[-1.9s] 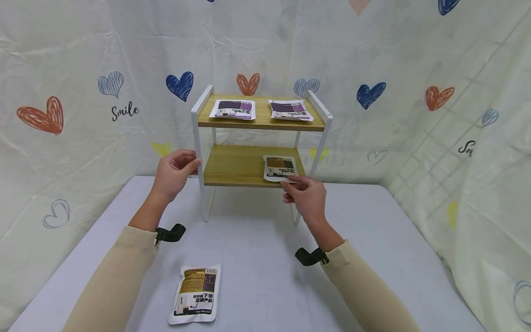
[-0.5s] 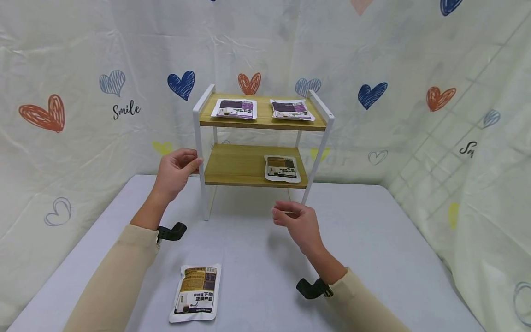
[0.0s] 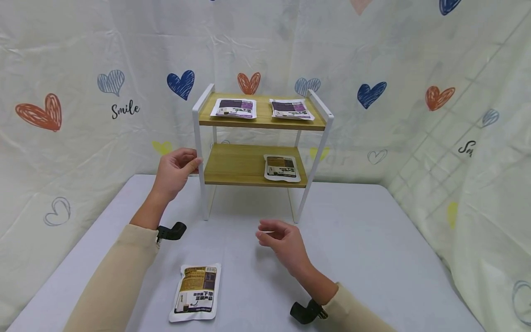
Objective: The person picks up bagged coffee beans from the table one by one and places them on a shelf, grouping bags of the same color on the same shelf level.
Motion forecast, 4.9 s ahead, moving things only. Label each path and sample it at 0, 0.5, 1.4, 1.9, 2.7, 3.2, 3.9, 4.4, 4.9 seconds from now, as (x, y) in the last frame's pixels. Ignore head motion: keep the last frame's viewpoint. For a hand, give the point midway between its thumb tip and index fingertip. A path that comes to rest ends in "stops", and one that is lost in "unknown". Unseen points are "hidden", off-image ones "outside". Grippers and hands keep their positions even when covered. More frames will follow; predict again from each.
right hand: (264, 230) (247, 252) (222, 272) (214, 280) (204, 285) (201, 283) (197, 286) (197, 286) (200, 280)

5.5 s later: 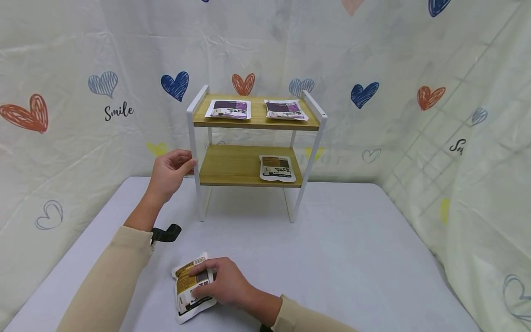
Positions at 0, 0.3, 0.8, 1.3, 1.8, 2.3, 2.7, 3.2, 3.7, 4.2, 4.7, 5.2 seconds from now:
white and yellow-brown coffee bean bag: (194, 288) (195, 287) (196, 287) (200, 281) (205, 274) (207, 266) (209, 262) (210, 256) (212, 250) (214, 242) (218, 235) (219, 230)
right hand: (197, 286) (198, 285) (198, 284) (203, 278) (207, 271) (212, 263) (213, 260) (215, 254) (217, 246) (220, 239) (224, 231) (226, 224)

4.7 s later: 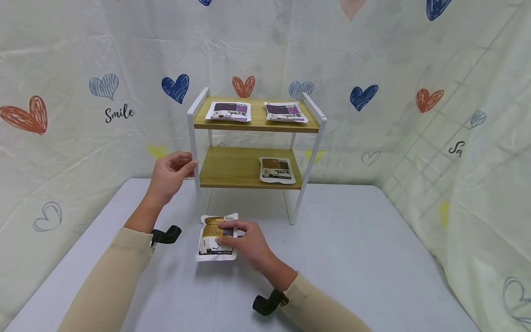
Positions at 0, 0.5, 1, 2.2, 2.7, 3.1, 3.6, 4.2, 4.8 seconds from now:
white and yellow-brown coffee bean bag: (217, 237) (219, 231) (219, 226) (220, 210) (220, 205) (220, 200) (221, 195) (222, 192) (221, 191)
right hand: (224, 233) (226, 226) (226, 221) (228, 205) (227, 200) (227, 196) stops

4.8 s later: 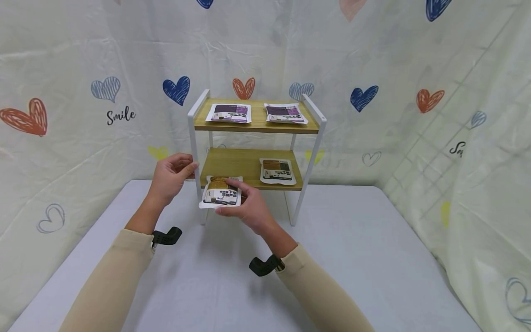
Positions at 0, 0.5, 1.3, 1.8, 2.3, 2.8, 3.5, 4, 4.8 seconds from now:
white and yellow-brown coffee bean bag: (222, 192) (224, 187) (225, 181) (225, 179) (225, 177) (226, 174) (226, 173) stops
right hand: (227, 196) (230, 190) (229, 187) (230, 186) (231, 186) (232, 183) stops

